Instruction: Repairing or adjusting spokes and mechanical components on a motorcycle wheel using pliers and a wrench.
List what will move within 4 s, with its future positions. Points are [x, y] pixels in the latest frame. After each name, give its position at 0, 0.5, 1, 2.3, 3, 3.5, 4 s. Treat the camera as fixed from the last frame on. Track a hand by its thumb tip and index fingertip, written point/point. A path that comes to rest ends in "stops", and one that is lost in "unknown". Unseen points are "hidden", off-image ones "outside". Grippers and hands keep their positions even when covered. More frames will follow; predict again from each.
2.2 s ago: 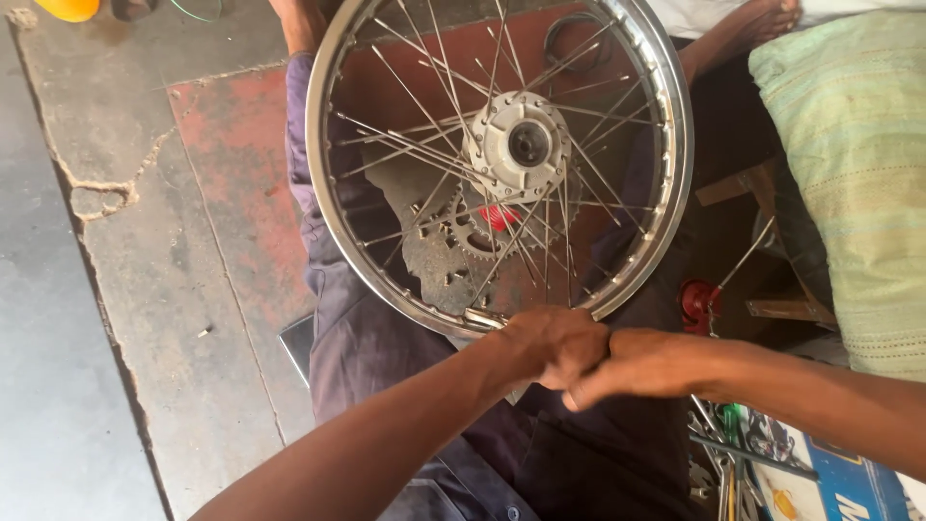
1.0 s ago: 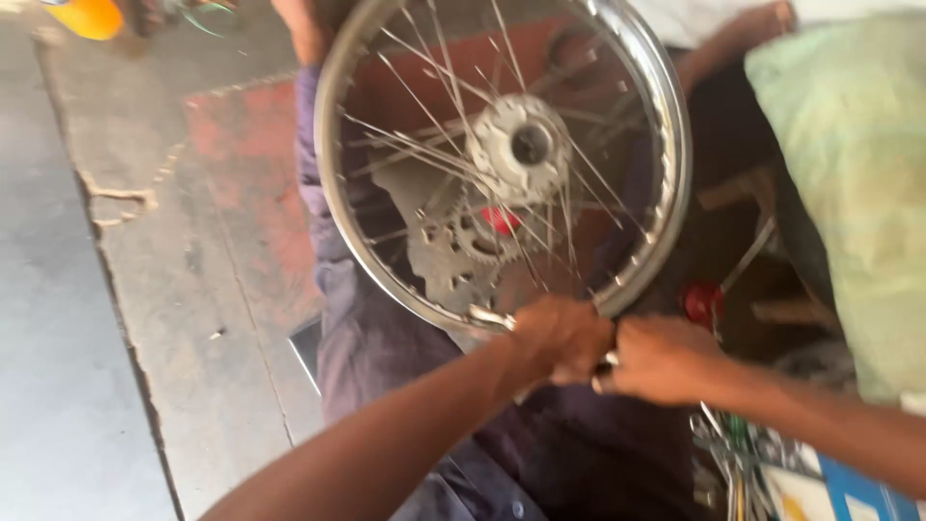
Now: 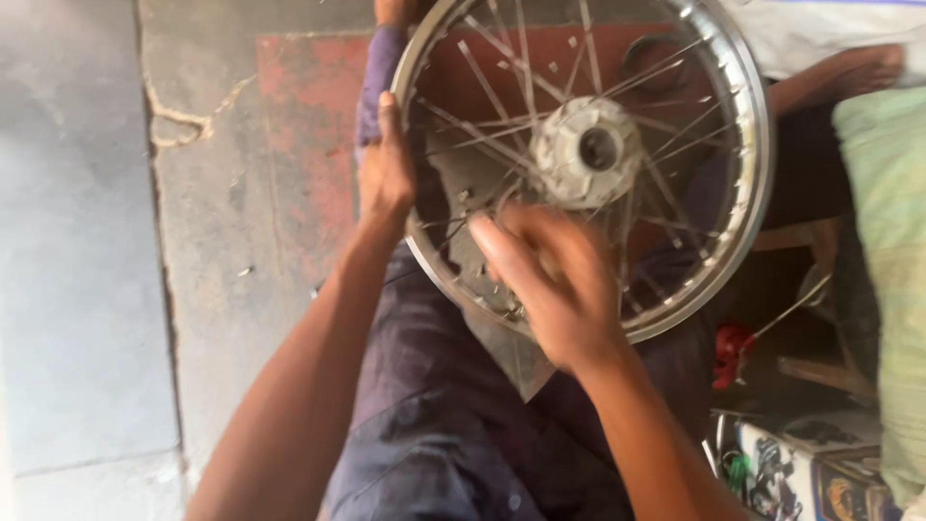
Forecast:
silver locking pliers: [518, 284] [463, 245] [461, 250] [468, 246] [454, 249] [467, 258] [456, 268]
left hand: [383, 100]/[388, 142] [373, 137]/[406, 144] [378, 145]/[397, 150] [397, 156]/[401, 149] [381, 146]/[407, 170] [400, 162]/[407, 163] [388, 161]/[413, 160]
right hand: [500, 222]/[510, 271] [384, 140]/[406, 160] [371, 154]/[418, 202] [347, 167]/[377, 169] [368, 138]/[374, 134] [339, 191]/[367, 184] [374, 134]/[376, 130]

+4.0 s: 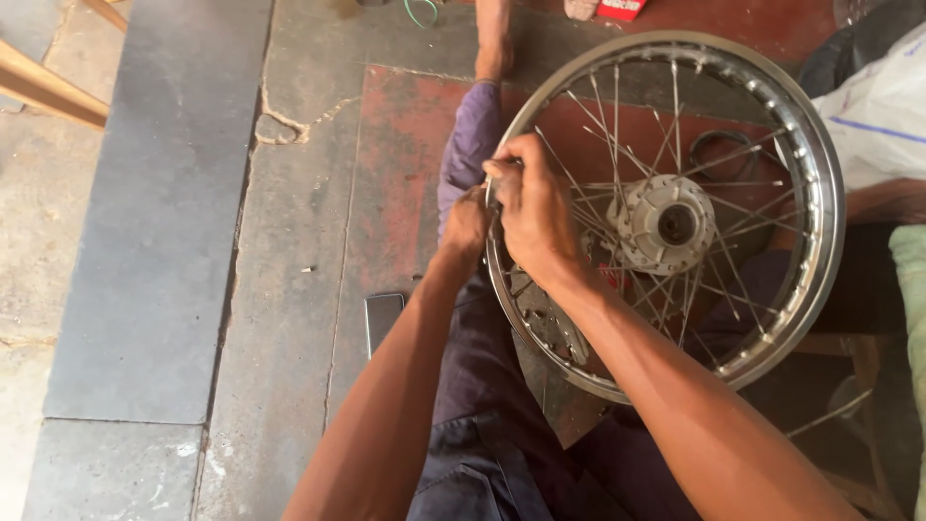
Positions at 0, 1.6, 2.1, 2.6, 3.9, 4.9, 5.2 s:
silver locking pliers: [544, 294] hidden [745, 418] [715, 411] [700, 399] [691, 400] [681, 405]
left hand: [478, 189]/[497, 193] [680, 380]/[685, 253] [900, 501]/outside [740, 417]/[799, 365] [739, 413]/[722, 407] [747, 444]/[718, 421] [713, 440]/[701, 436]

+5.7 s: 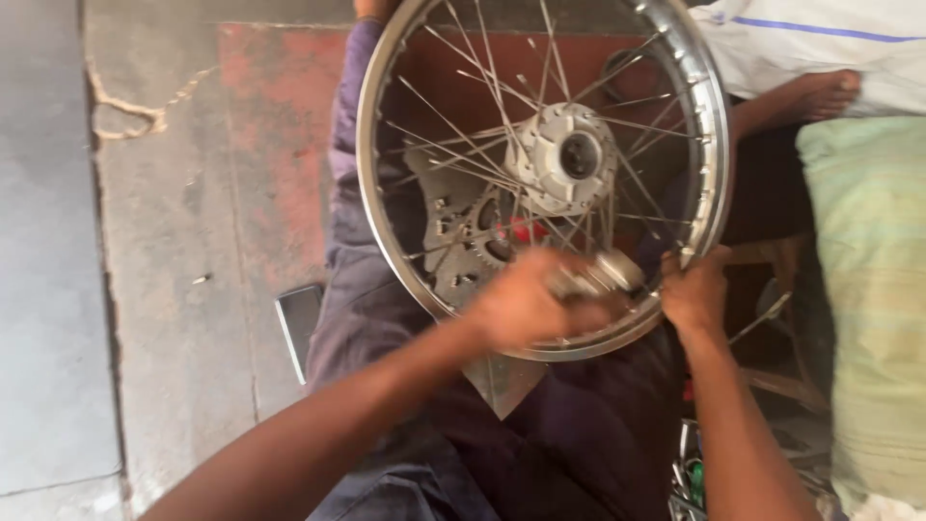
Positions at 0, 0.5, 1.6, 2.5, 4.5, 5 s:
spoked motorcycle wheel: [557, 162] [562, 153] [596, 148] [562, 139] stops
silver locking pliers: [557, 287] [503, 254] [681, 319] [560, 233] [566, 91] [554, 95]
left hand: [609, 322]/[607, 283] [536, 230]/[512, 233] [578, 297]/[569, 255] [567, 227]/[552, 203] outside [456, 103]/[427, 78]
right hand: [672, 253]/[710, 253] [622, 284]/[647, 259] [692, 299]/[714, 301] [576, 397]/[587, 397] unknown

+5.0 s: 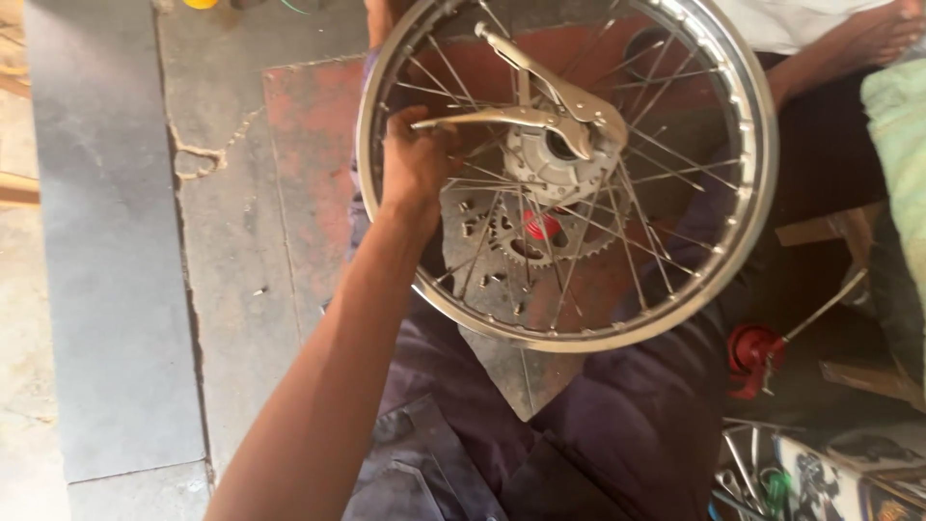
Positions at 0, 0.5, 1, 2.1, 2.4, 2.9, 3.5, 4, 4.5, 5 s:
spoked motorcycle wheel: [563, 156] [563, 156] [532, 163] [542, 169] [543, 172] [543, 170] [543, 173] [527, 185] [511, 175] [511, 175]
silver locking pliers: [543, 109] [520, 118] [520, 118] [520, 118] [520, 118] [520, 118] [520, 118] [520, 118] [505, 117] [666, 374]
left hand: [447, 130]/[421, 109] [453, 229]/[444, 213] [540, 366]/[519, 339] [524, 378]/[519, 358] [510, 367]/[511, 366] [510, 365]/[509, 363] [514, 372]/[509, 352] [488, 389]/[499, 359] [466, 292]/[445, 247] [744, 385]/[773, 360]

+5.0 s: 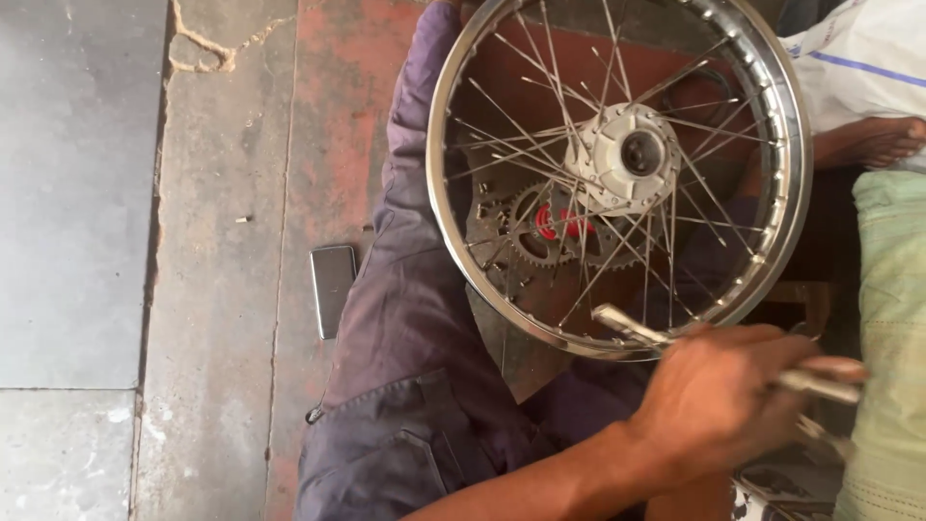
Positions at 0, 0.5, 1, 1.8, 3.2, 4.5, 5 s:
silver locking pliers: [723, 368] [679, 363] [684, 350] [681, 364] [688, 370] [689, 365] [673, 359]
left hand: [799, 385]/[823, 370] [728, 378]/[748, 358] [739, 436]/[797, 361] [733, 399]/[719, 371] [734, 402]/[705, 389] [740, 416]/[708, 384] [717, 390]/[706, 378]
right hand: [702, 463]/[717, 380] [727, 458]/[704, 395] [793, 377]/[739, 323] [765, 377]/[757, 372] [779, 372]/[762, 372] [768, 381]/[767, 373] [790, 359]/[772, 374]

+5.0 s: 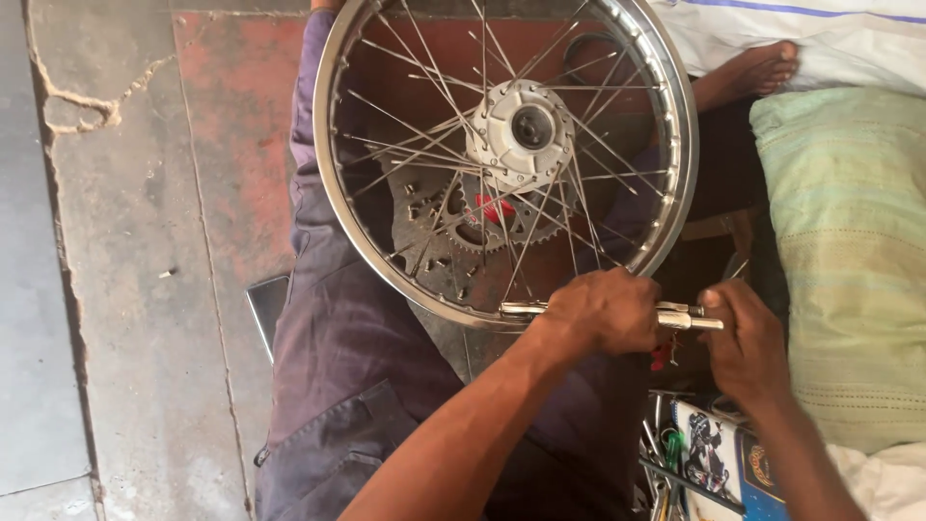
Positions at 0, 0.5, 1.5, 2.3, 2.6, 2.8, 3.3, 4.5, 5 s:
silver locking pliers: [612, 313] [604, 309] [599, 323] [594, 324] [592, 324] [587, 323] [580, 315] [420, 230] [409, 228]
left hand: [652, 334]/[643, 324] [651, 323]/[637, 311] [627, 339]/[620, 334] [631, 352]/[612, 330] [615, 348]/[607, 339] [618, 340]/[611, 333] [320, 109]/[252, 114] [296, 129]/[305, 125] [299, 128]/[315, 132]
right hand: [715, 290]/[706, 307] [695, 283]/[688, 324] [671, 322]/[682, 350] [642, 362]/[673, 349] [645, 360]/[677, 359] [647, 358]/[672, 363] [608, 348]/[610, 310] [319, 120]/[341, 150] [331, 129]/[354, 182]

